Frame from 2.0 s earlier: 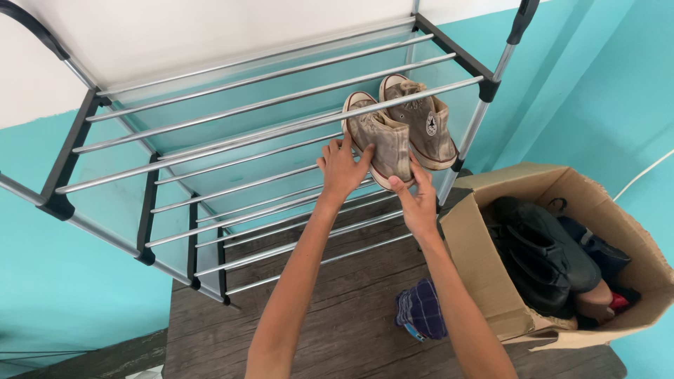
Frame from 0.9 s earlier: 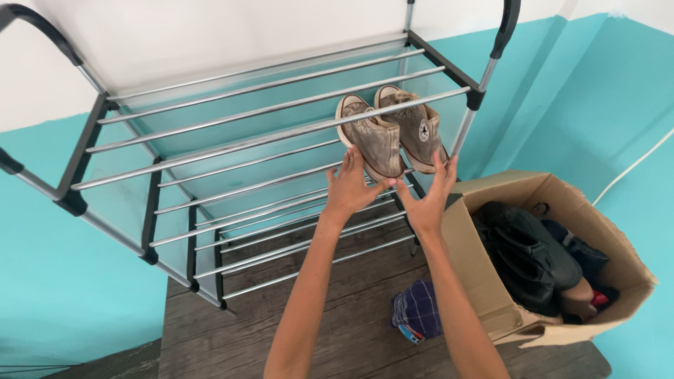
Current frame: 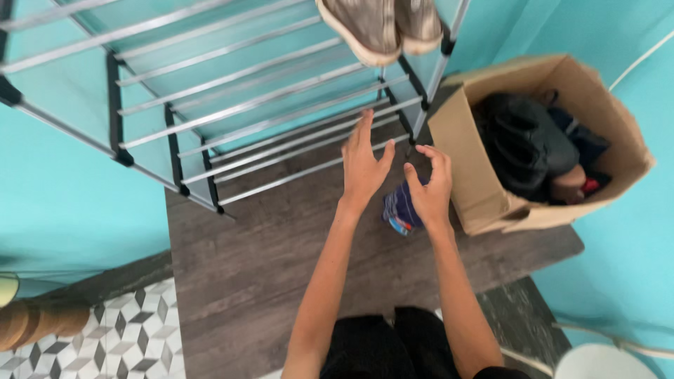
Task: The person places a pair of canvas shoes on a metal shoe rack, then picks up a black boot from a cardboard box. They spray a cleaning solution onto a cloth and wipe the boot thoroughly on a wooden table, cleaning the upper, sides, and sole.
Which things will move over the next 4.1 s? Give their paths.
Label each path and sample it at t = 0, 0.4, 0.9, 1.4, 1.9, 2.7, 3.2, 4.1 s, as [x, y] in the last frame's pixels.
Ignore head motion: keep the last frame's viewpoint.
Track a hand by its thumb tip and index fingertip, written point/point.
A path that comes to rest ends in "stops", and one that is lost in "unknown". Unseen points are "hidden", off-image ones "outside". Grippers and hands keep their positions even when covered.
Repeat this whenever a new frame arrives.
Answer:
purple checked cloth: [403, 203] [412, 212] [413, 206] [435, 182] [416, 234] [417, 272] [344, 279] [387, 246]
spray bottle with white and red trigger: [398, 225] [398, 225] [398, 225] [413, 225] [418, 200] [384, 255] [384, 255] [456, 266]
left hand: [390, 145]/[368, 113] [409, 240]/[388, 208] [396, 243]/[387, 225] [399, 214]/[408, 212] [400, 236]/[405, 235] [406, 270]/[406, 266] [334, 280]/[333, 279] [366, 252]/[371, 248]
right hand: [408, 167]/[420, 150] [404, 229]/[431, 207] [413, 235]/[411, 209] [446, 196]/[441, 175] [432, 246]/[433, 222] [425, 267]/[413, 263] [382, 295]/[366, 296] [448, 259]/[443, 241]

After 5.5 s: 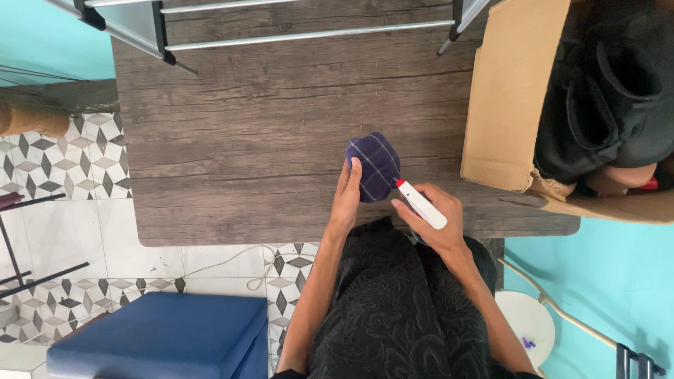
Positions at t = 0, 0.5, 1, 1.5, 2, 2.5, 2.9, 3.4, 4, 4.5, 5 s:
purple checked cloth: [374, 166] [372, 166] [372, 168] [373, 166] [372, 167] [357, 166] [362, 171] [353, 178] [376, 201] [433, 216] [398, 231]
spray bottle with white and red trigger: [421, 208] [421, 208] [421, 212] [423, 207] [423, 206] [419, 131] [414, 129] [407, 143] stops
black boot: [635, 74] [635, 74] [635, 74] [635, 74] [635, 74] [635, 74] [635, 74] [635, 74] [635, 74] [598, 83] [588, 84]
left hand: [353, 160]/[358, 150] [352, 160]/[353, 152] [352, 161]/[356, 150] [353, 160]/[355, 151] [353, 161]/[355, 153] [334, 161]/[339, 151] [339, 165]/[345, 154] [326, 169]/[345, 158] [345, 189]/[368, 177] [408, 198]/[427, 187] [375, 212]/[397, 206]
right hand: [395, 202]/[407, 189] [394, 204]/[408, 193] [392, 205]/[406, 195] [395, 208]/[409, 185] [395, 201]/[411, 192] [402, 126]/[430, 106] [395, 135]/[429, 107] [446, 237]/[445, 199] [590, 188]/[671, 147] [575, 178]/[654, 144] [567, 171]/[639, 144]

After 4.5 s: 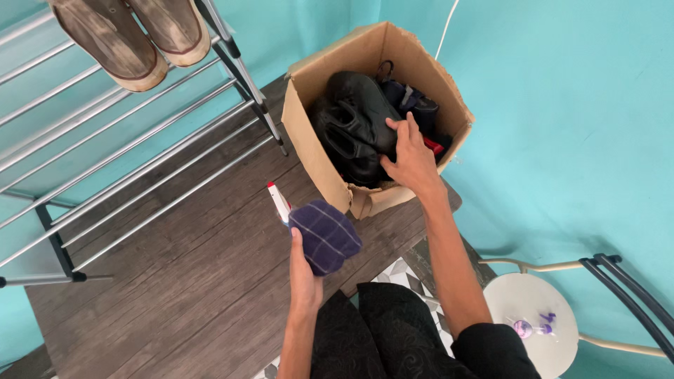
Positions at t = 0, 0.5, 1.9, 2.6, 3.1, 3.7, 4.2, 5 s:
purple checked cloth: [324, 236] [318, 264] [245, 314] [264, 297] [268, 283] [261, 280] [232, 313] [207, 257]
black boot: [365, 111] [364, 114] [277, 271] [301, 280] [306, 265] [280, 243] [266, 228] [297, 258]
left hand: [292, 233]/[312, 222] [286, 260]/[308, 249] [204, 321]/[237, 292] [235, 293]/[261, 287] [238, 281]/[264, 274] [229, 295]/[249, 271] [199, 331]/[220, 306] [228, 269]/[174, 260]
right hand: [383, 158]/[393, 119] [378, 158]/[393, 123] [302, 296]/[300, 262] [301, 272]/[300, 263] [308, 247]/[307, 241] [297, 277]/[295, 246] [277, 225]/[277, 210] [269, 229]/[263, 237]

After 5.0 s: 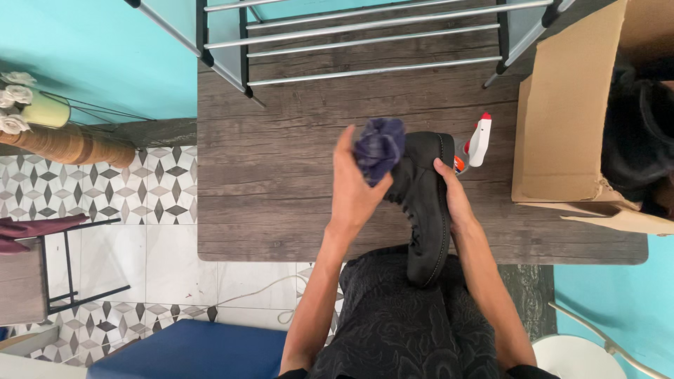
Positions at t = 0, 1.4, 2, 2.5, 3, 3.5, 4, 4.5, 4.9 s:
purple checked cloth: [378, 148] [414, 200] [381, 185] [351, 173] [352, 163] [347, 151] [361, 182] [367, 196] [348, 164]
black boot: [421, 200] [440, 216] [416, 211] [401, 226] [398, 221] [393, 205] [397, 212] [401, 213] [393, 213]
left hand: [386, 173]/[350, 130] [416, 224]/[414, 184] [380, 208]/[378, 168] [355, 194]/[348, 157] [355, 183]/[350, 148] [350, 171]/[344, 135] [361, 200]/[359, 166] [366, 216]/[366, 182] [349, 185]/[347, 155]
right hand: [438, 160]/[414, 161] [469, 174]/[434, 166] [447, 171]/[416, 164] [426, 184]/[401, 178] [423, 180]/[396, 178] [419, 162]/[392, 160] [426, 167]/[399, 159] [431, 170]/[403, 161] [415, 190]/[400, 181]

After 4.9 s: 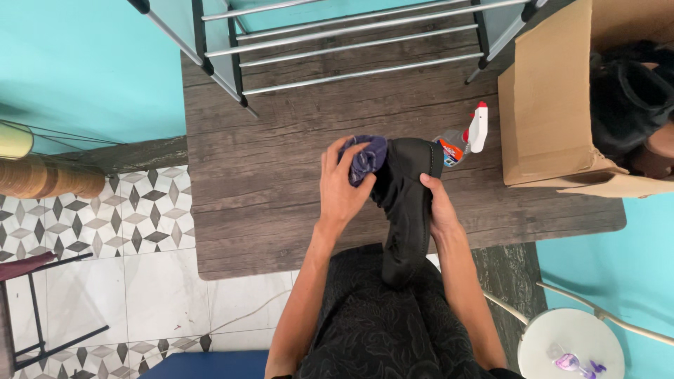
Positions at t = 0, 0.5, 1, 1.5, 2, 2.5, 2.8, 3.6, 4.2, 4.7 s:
purple checked cloth: [365, 157] [375, 177] [406, 176] [413, 171] [405, 147] [393, 128] [419, 159] [395, 167] [382, 175] [394, 185]
black boot: [405, 202] [407, 196] [419, 203] [433, 195] [437, 192] [428, 178] [434, 175] [429, 200] [420, 206] [424, 200]
left hand: [367, 177]/[365, 148] [376, 188]/[369, 163] [407, 202]/[411, 168] [416, 196]/[419, 162] [412, 170]/[410, 136] [401, 147]/[394, 116] [425, 179]/[425, 144] [403, 185]/[396, 156] [391, 192]/[384, 166] [402, 203]/[398, 174]
right hand: [426, 177]/[407, 171] [417, 179]/[433, 157] [427, 182]/[448, 147] [453, 160]/[449, 143] [455, 161]/[441, 147] [446, 148]/[435, 133] [453, 141]/[428, 142] [454, 167]/[425, 165] [445, 176]/[419, 175] [446, 170]/[422, 164]

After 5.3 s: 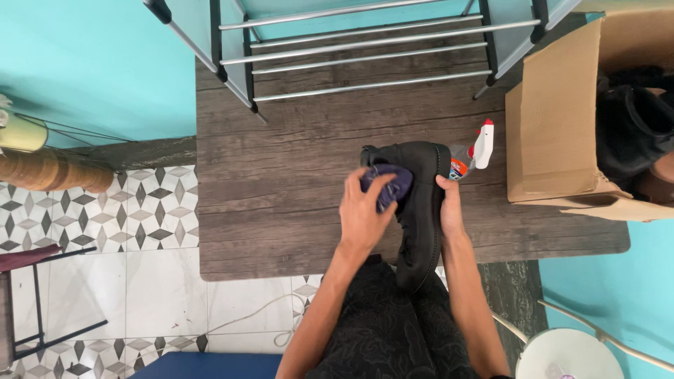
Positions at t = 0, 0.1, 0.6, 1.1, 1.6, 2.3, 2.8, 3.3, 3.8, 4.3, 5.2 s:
purple checked cloth: [388, 184] [376, 165] [389, 174] [389, 180] [383, 188] [380, 181] [399, 192] [416, 201] [416, 183] [403, 158] [426, 178]
black boot: [419, 207] [414, 212] [415, 199] [417, 191] [415, 193] [413, 198] [425, 205] [437, 210] [445, 209] [446, 204] [448, 193]
left hand: [394, 204]/[392, 175] [383, 186]/[377, 156] [395, 194]/[392, 165] [396, 200]/[393, 169] [392, 207]/[383, 174] [387, 199]/[383, 170] [404, 211]/[404, 182] [420, 220]/[421, 191] [421, 203]/[418, 174] [412, 174]/[406, 147] [431, 197]/[430, 166]
right hand: [443, 175]/[418, 169] [438, 181]/[413, 174] [442, 169]/[417, 161] [447, 160]/[420, 151] [449, 163]/[427, 150] [440, 169]/[418, 157] [451, 174]/[425, 165] [463, 178]/[437, 165] [473, 178]/[441, 171] [469, 174]/[439, 165] [471, 159]/[445, 151]

